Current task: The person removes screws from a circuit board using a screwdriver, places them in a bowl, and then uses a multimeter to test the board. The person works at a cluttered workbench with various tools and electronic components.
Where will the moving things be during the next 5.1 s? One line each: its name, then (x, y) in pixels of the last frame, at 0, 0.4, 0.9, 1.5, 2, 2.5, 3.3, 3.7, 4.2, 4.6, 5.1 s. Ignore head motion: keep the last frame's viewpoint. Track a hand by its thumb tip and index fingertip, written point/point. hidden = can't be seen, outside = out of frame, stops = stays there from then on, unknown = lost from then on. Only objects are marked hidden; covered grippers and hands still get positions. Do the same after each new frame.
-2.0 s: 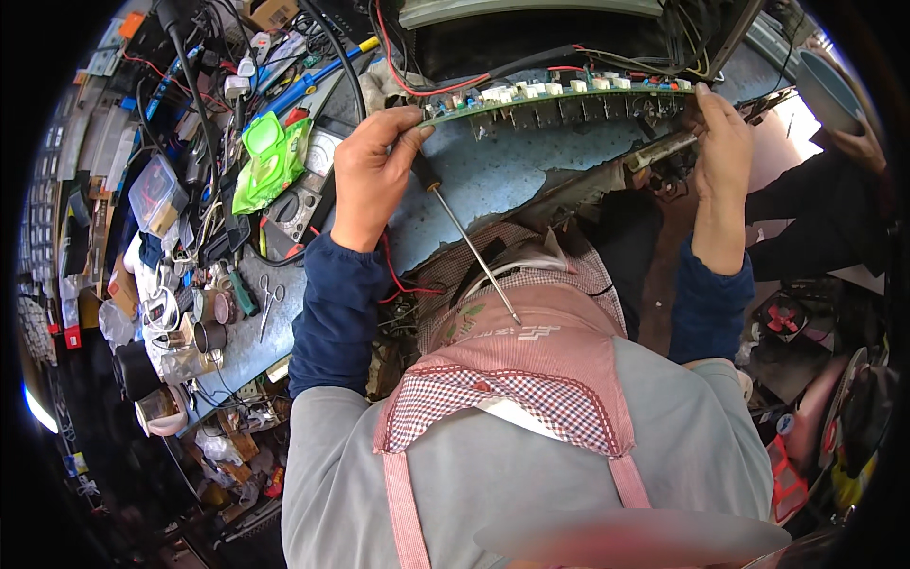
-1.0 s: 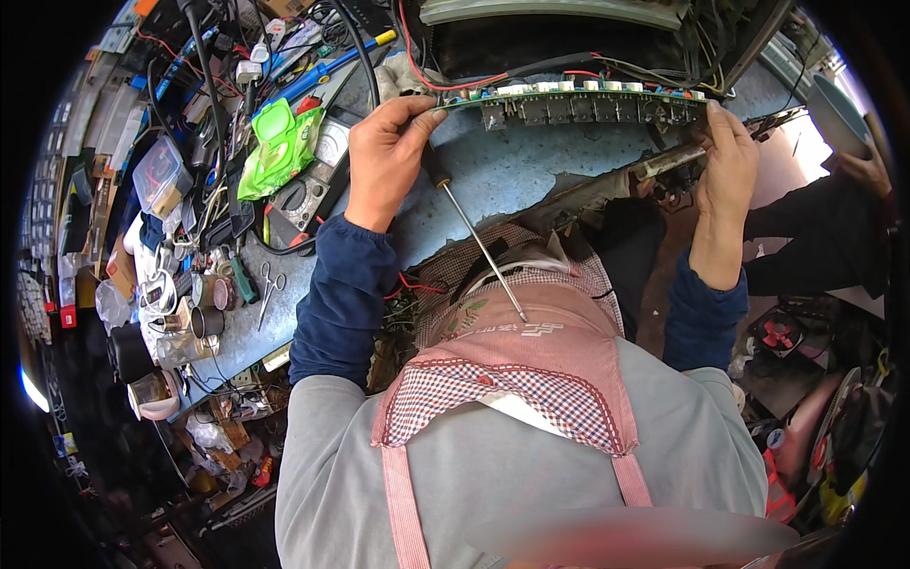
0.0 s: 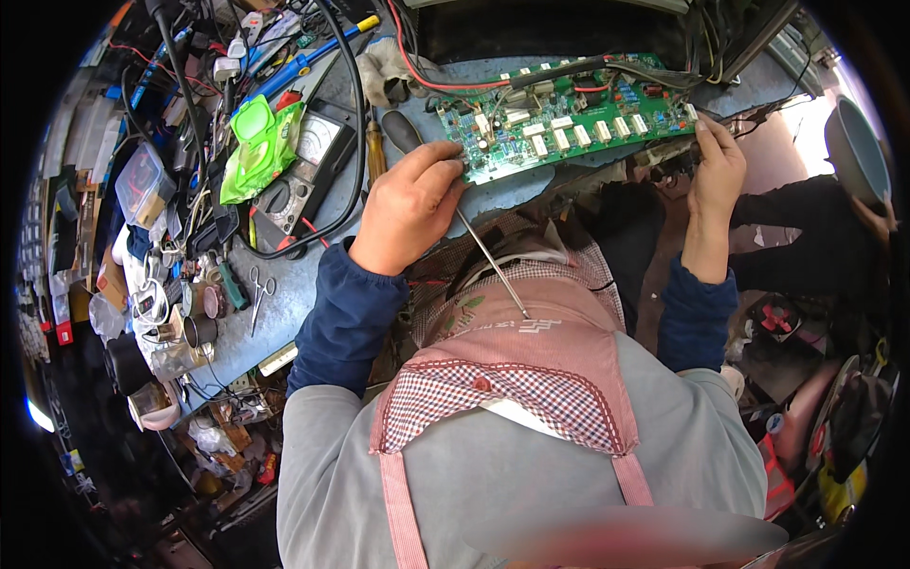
long green circuit board: (566, 119) (569, 118) (573, 117) (565, 81) (560, 81) (562, 83) (548, 64) (553, 72) (550, 68) (554, 68) (557, 57)
left hand: (459, 182)/(459, 165) (447, 178)/(460, 144) (452, 144)/(505, 122) (417, 121)/(464, 76) (430, 112)/(467, 65) (433, 112)/(469, 63) (415, 75)/(427, 60) (443, 74)/(456, 61) (440, 65)/(448, 38) (446, 60)/(461, 37) (442, 46)/(452, 23)
right hand: (700, 121)/(693, 109) (703, 132)/(696, 120) (707, 121)/(696, 109) (736, 79)/(716, 65) (705, 68)/(694, 58) (709, 85)/(695, 73) (733, 53)/(705, 45) (726, 66)/(707, 56) (713, 63)/(698, 53) (716, 53)/(702, 48) (757, 76)/(739, 57)

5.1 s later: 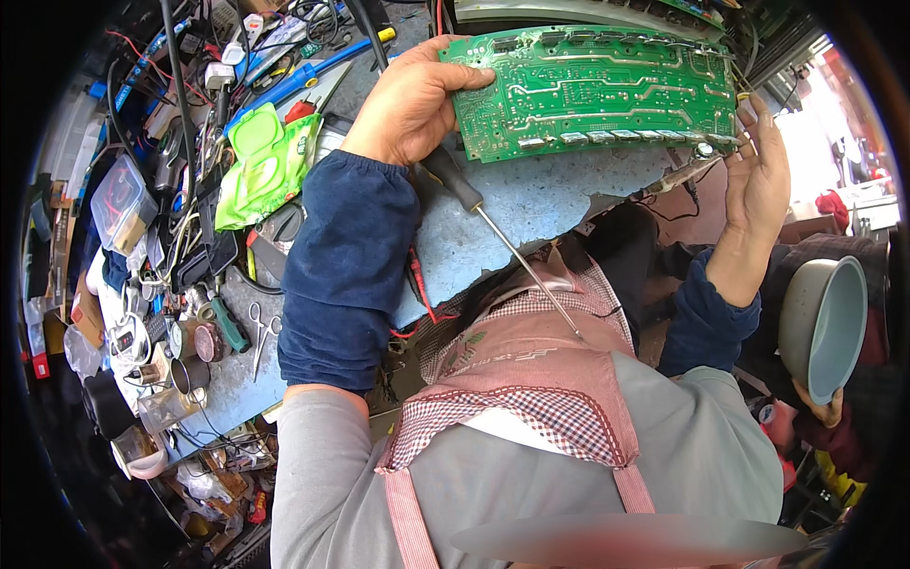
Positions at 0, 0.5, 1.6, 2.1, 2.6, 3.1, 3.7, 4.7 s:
long green circuit board: (597, 90) (599, 89) (608, 97) (595, 103) (586, 98) (579, 93) (590, 85) (577, 87)
left hand: (489, 67)/(494, 44) (490, 66)/(496, 42) (507, 77)/(510, 51) (510, 88)/(499, 59) (494, 84)/(487, 58) (473, 73)/(472, 49) (472, 63)/(427, 37) (222, 263)/(198, 256)
right hand: (767, 115)/(748, 95) (771, 119)/(752, 98) (757, 125)/(739, 106) (725, 126)/(714, 112) (722, 155)/(704, 149) (616, 177)/(602, 146) (619, 187)/(611, 140) (615, 179)/(605, 136)

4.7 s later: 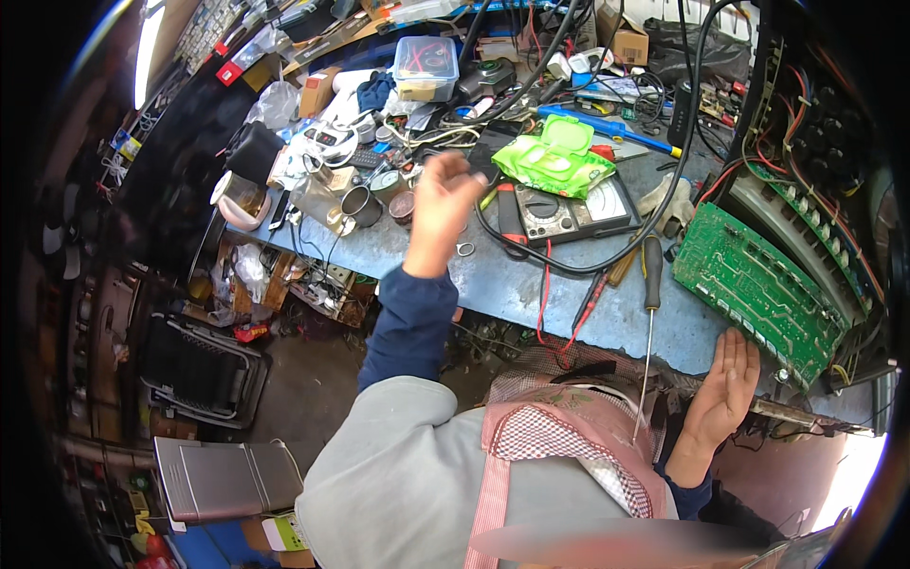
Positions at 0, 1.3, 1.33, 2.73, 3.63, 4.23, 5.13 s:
long green circuit board: (759, 292) (766, 296) (768, 298) (776, 298) (748, 349) (746, 367) (770, 302)
clear plastic lidded box: (425, 67) (548, 290) (562, 304) (566, 215) (431, 93) (437, 106) (437, 106)
left hand: (481, 178)/(466, 157) (470, 219)/(491, 213) (491, 229)/(511, 227) (461, 180)/(495, 175) (460, 101)/(445, 92) (671, 355)/(710, 338) (740, 215)/(739, 208)
right hand: (733, 369)/(750, 339) (762, 347)/(754, 340) (766, 347)/(756, 340) (771, 357)/(764, 348) (764, 364)/(762, 347) (764, 376)/(756, 353) (742, 368)/(761, 351)

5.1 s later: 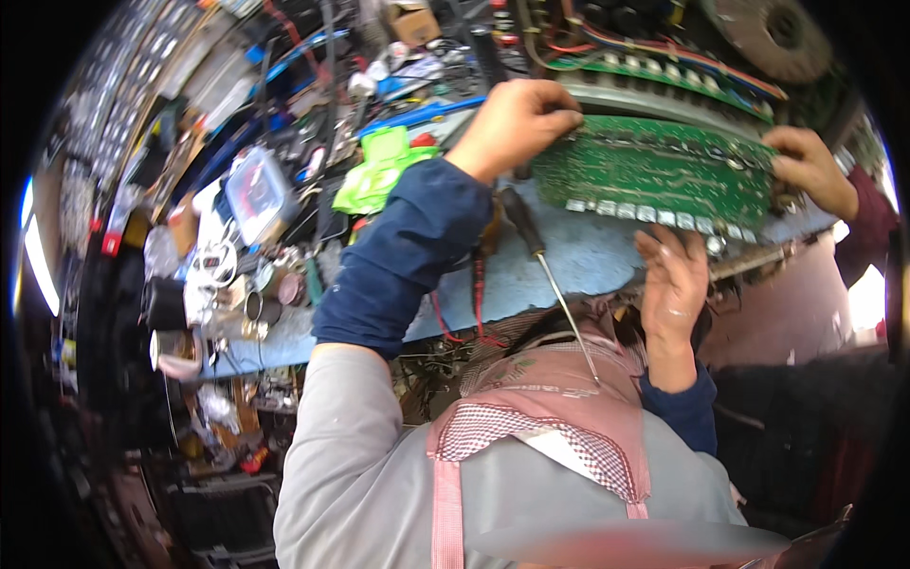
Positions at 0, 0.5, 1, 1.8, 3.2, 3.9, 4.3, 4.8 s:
long green circuit board: (654, 174) (637, 167) (641, 170) (644, 166) (651, 166) (631, 172) (633, 175) (641, 176)
small blue and white box: hidden hidden (389, 93) (357, 157) (618, 232) (622, 239) stops
left hand: (570, 116)/(567, 109) (400, 108)/(385, 103) (391, 96)/(377, 89) (310, 150)/(332, 138) (607, 269)/(592, 261) (519, 142)/(517, 148) (519, 146)/(513, 154) (533, 145)/(530, 160)
right hand: (665, 250)/(677, 223) (655, 256)/(674, 218) (640, 262)/(671, 212) (637, 262)/(668, 206) (693, 248)/(679, 202) (682, 269)/(680, 229) (709, 255)/(730, 230) (717, 249)/(742, 234)

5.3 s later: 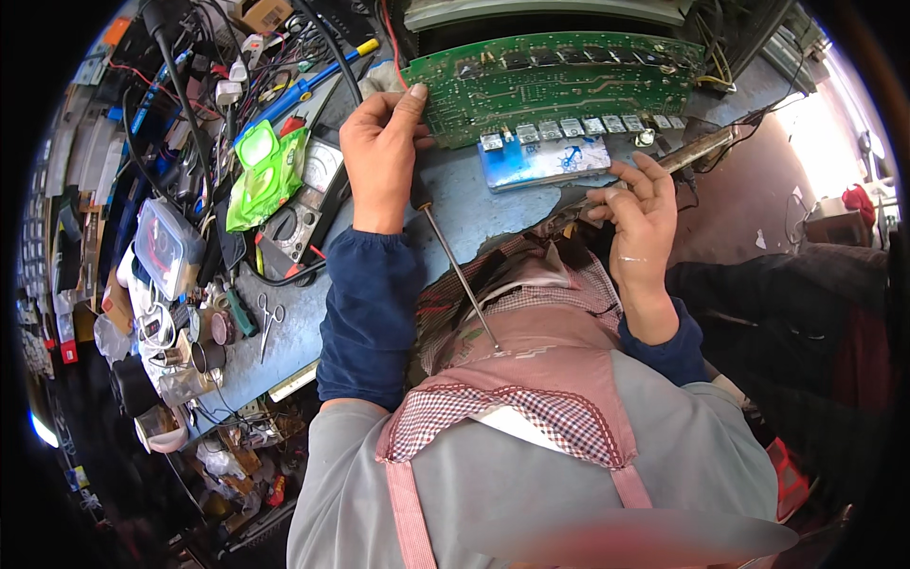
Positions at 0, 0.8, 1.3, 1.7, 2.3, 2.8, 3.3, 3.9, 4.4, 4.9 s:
long green circuit board: (552, 88) (572, 118) (575, 124) (577, 115) (566, 98) (568, 79) stops
left hand: (419, 88)/(422, 108) (431, 134)/(426, 112) (453, 156)/(446, 121) (423, 137)/(420, 122) (414, 98)/(413, 93) (419, 61)/(420, 69) (417, 63)/(420, 72) (413, 69)/(410, 66) (369, 219)/(361, 215) (292, 215)/(263, 201)
right hand: (615, 190)/(631, 156) (634, 203)/(631, 180) (614, 201)/(607, 179) (701, 158)/(702, 146) (703, 106)/(696, 101) (703, 90)/(699, 90) (697, 156)/(693, 152) (633, 191)/(629, 190) (535, 220)/(529, 223) (433, 238)/(417, 220)

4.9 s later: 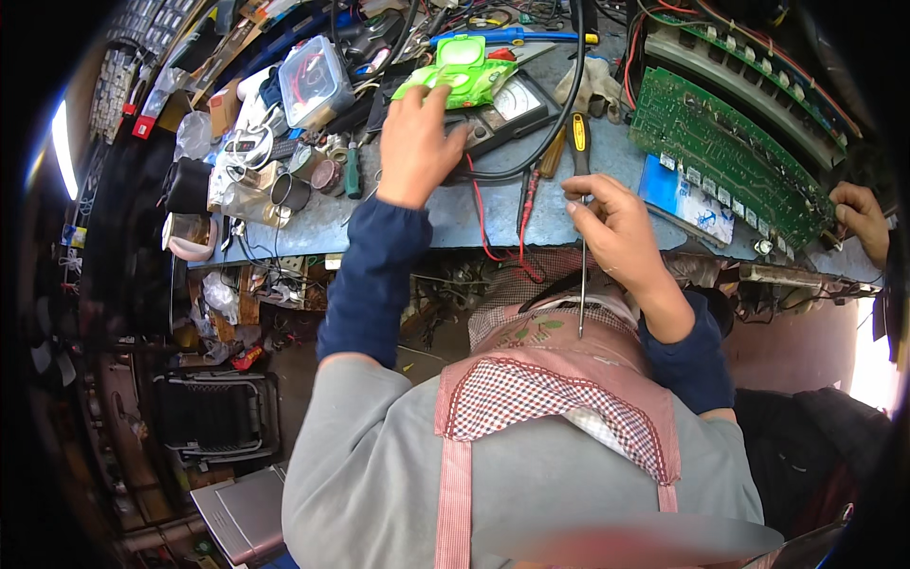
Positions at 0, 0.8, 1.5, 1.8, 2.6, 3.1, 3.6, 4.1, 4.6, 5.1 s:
green wet wipes packet: (458, 77) (444, 57) stops
analog multimeter: (498, 117) (498, 117) (498, 117) (498, 117) (486, 109) (489, 110) (511, 120) (544, 133) (528, 136) (529, 134)
red and black test probes: (526, 202) (526, 202) (649, 248) (641, 246) (657, 251) (655, 256) (655, 252) (662, 251) (668, 247) (667, 242)
left hand: (462, 122)/(444, 95) (518, 225)/(491, 219) (479, 201)/(465, 180) (460, 191)/(434, 166) (409, 143)/(395, 143) (439, 140)/(426, 126) (464, 163)/(434, 147) (500, 175)/(471, 158) (502, 155)/(482, 128) (517, 177)/(525, 146)
right hand: (575, 211)/(569, 190) (562, 220)/(558, 205) (620, 226)/(633, 217) (625, 228)/(636, 222) (638, 239)/(642, 224) (640, 243)/(643, 227) (641, 242)/(643, 226) (646, 243)/(647, 217) stops

